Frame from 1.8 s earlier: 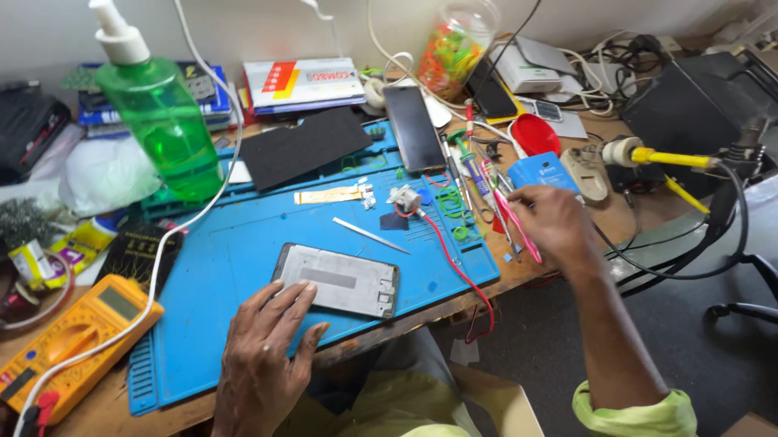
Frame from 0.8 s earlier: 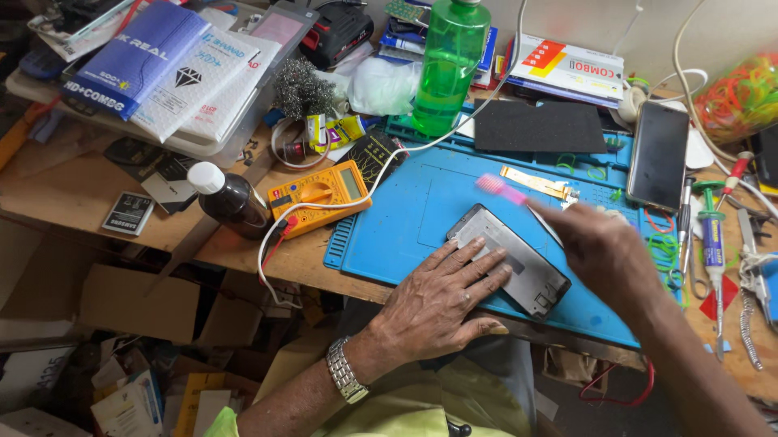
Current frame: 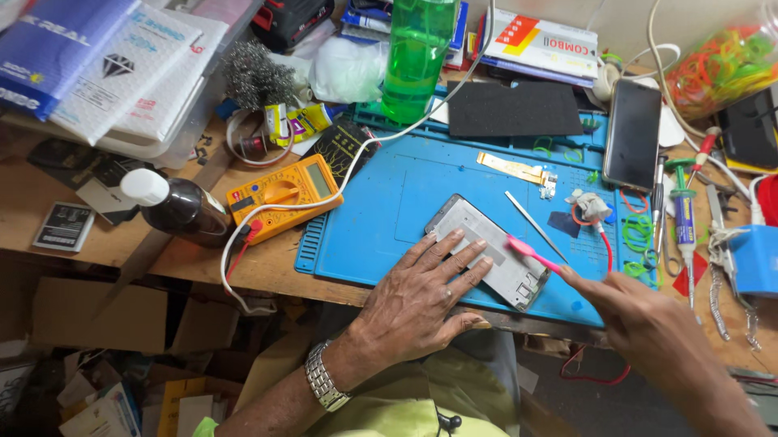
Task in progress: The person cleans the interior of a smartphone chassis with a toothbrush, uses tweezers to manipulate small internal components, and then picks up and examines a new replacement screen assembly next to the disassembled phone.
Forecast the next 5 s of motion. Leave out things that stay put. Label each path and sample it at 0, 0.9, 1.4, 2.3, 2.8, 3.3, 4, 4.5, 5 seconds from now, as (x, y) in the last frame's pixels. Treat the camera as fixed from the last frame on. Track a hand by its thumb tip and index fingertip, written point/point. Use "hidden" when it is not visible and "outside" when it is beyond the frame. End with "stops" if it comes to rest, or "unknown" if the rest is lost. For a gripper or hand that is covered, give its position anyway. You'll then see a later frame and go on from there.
grey smartphone chassis: (487, 254) (487, 254) (487, 254) (487, 253) (467, 267) (461, 262) (465, 266) stops
pink and white toothbrush: (569, 273) (555, 255) (628, 277) (612, 268) (564, 279) (488, 239) (515, 188) (502, 190) (465, 226)
left hand: (486, 330)/(486, 261) (488, 331)/(489, 263) (487, 329)/(488, 261) (442, 262)/(482, 200) (423, 246)/(430, 250) (421, 260)/(427, 259) (426, 270)/(431, 264) stops
right hand: (585, 302)/(559, 262) (567, 275)/(547, 241) (647, 309)/(629, 270) (594, 295)/(606, 265) (546, 300)/(553, 275) (486, 275)/(488, 238) (509, 226)/(509, 199) (498, 221)/(492, 209) (489, 251)/(472, 236)

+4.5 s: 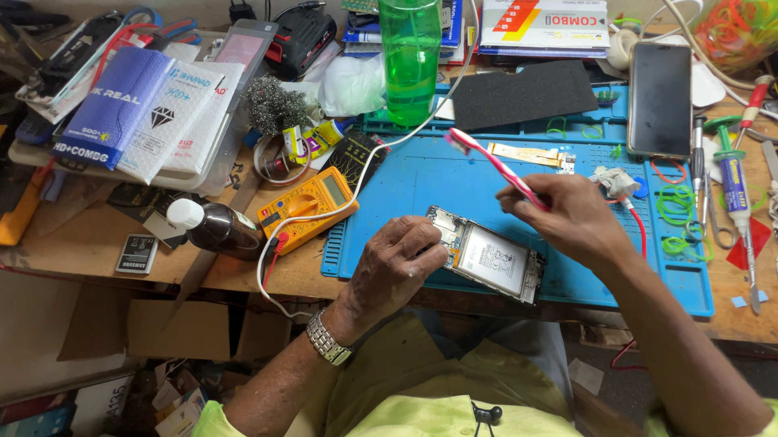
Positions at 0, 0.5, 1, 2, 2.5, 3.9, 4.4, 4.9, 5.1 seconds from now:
grey smartphone chassis: (481, 254) (480, 254) (478, 253) (483, 255) (491, 254) (495, 232) stops
pink and white toothbrush: (506, 174) (475, 213) (503, 230) (516, 242) (555, 241) (497, 262) (510, 290) (500, 276) (541, 251)
left hand: (437, 259)/(439, 253) (436, 263)/(439, 255) (437, 263)/(437, 257) (438, 259)/(441, 255) (436, 247)/(440, 248) (435, 225)/(444, 211) (437, 227)/(446, 211) (437, 231)/(444, 216) (438, 233)/(446, 220)
right hand: (507, 205)/(503, 194) (504, 236)/(485, 223) (521, 255)/(507, 242) (539, 260)/(516, 216) (546, 275)/(538, 231) (546, 303)/(516, 251) (553, 337)/(527, 281) (538, 318)/(508, 258) (549, 289)/(528, 245)

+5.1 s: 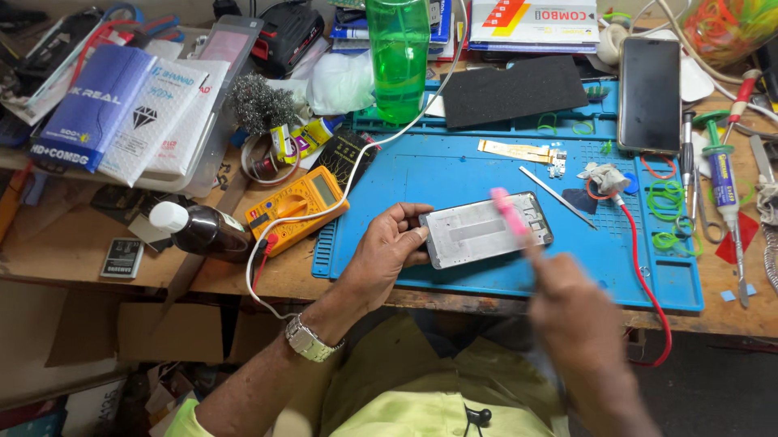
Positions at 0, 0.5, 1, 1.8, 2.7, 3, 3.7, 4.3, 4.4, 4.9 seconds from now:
grey smartphone chassis: (486, 231) (481, 233) (485, 225) (476, 224) (462, 225) stops
pink and white toothbrush: (528, 245) (548, 229) (680, 195) (641, 218) stops
thin metal tweezers: (558, 197) (558, 197) (558, 197) (567, 190) (457, 208) (454, 210) (459, 211) (457, 216) (456, 216) (450, 221)
left hand: (425, 230)/(433, 216) (423, 229)/(431, 214) (449, 259)/(435, 198) (437, 272)/(419, 193) (422, 268)/(398, 178) (423, 267)/(398, 178) (422, 268)/(400, 179) (422, 267)/(400, 179) (422, 268)/(400, 180) (419, 268)/(400, 186)
right hand: (537, 283)/(516, 239) (552, 274)/(538, 233) (652, 222)/(640, 195) (605, 226)/(605, 178) (447, 219)/(442, 209) (447, 224)/(442, 213) (451, 225)/(444, 214) (443, 226)/(441, 217) (442, 226)/(440, 217) (434, 226)/(438, 217)

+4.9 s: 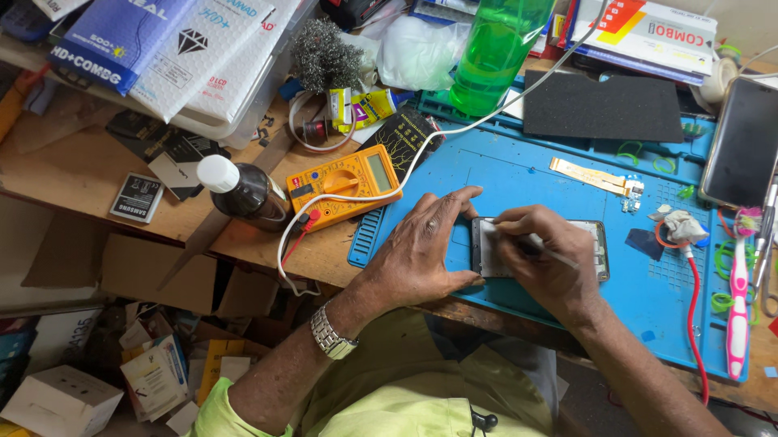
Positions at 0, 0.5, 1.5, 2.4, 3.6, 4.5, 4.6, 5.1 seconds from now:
thin metal tweezers: (535, 245) (535, 237) (538, 246) (541, 250) (540, 251) (536, 244) (541, 250) (537, 267)
right hand: (496, 238)/(506, 230) (504, 234)/(509, 227) (501, 242)/(506, 238) (501, 248)/(506, 242) (501, 246)/(506, 243) (502, 245)/(504, 237) (501, 247)/(505, 241) (500, 259)/(511, 254)

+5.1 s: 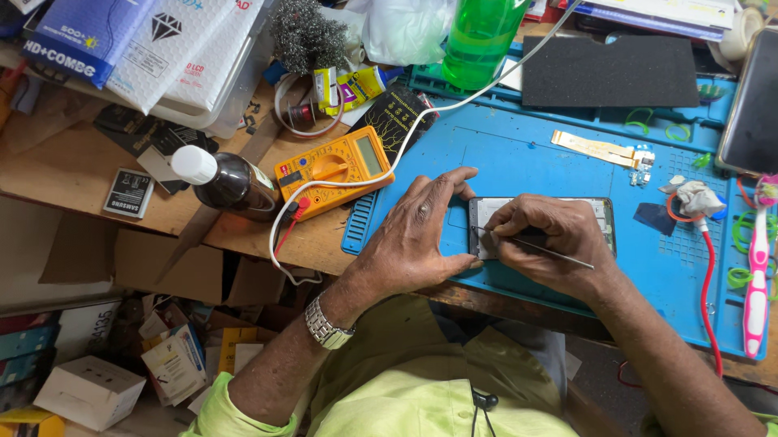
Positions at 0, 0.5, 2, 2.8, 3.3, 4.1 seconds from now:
thin metal tweezers: (535, 246) (538, 250) (535, 257) (535, 263) stops
left hand: (470, 265)/(472, 171) (471, 263)/(469, 171) (463, 260)/(475, 191) (464, 257)/(475, 190) (463, 257)/(476, 192) (461, 259)/(478, 196)
right hand: (498, 239)/(509, 233) (500, 245)/(506, 240) (496, 257)/(507, 249) (496, 260)/(506, 256) (498, 265)/(507, 258) (501, 269)/(507, 266)

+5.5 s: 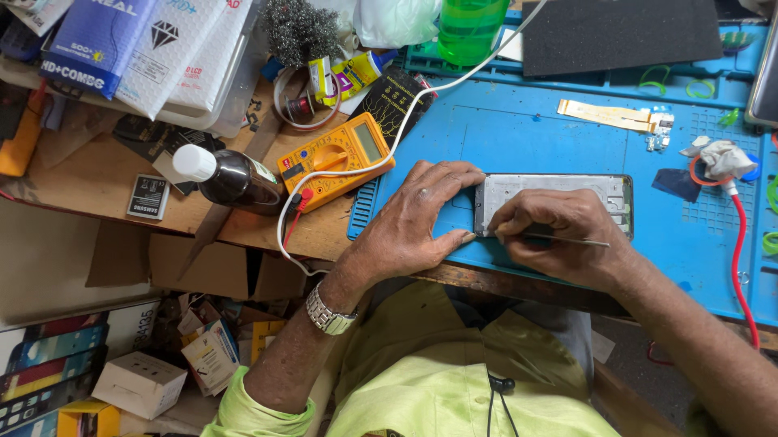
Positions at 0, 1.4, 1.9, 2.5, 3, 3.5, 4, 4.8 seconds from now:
grey smartphone chassis: (553, 206) (553, 206) (553, 206) (553, 206) (556, 207) (567, 192) (554, 207) (554, 207)
thin metal tweezers: (548, 237) (546, 237) (545, 222) (554, 226) (644, 184) (644, 202) (633, 200) (565, 178)
left hand: (462, 238)/(480, 175) (465, 238)/(481, 177) (464, 239)/(480, 176) (465, 237)/(480, 175) (472, 238)/(485, 168) (467, 217)/(467, 149) (512, 277)/(514, 208) (516, 270)/(511, 204)
right hand: (507, 239)/(513, 231) (508, 244)/(513, 234) (513, 241)/(505, 232) (519, 245)/(510, 235) (597, 199)/(581, 168) (551, 242)/(613, 172) (591, 184)/(570, 159) (527, 177)/(515, 151)

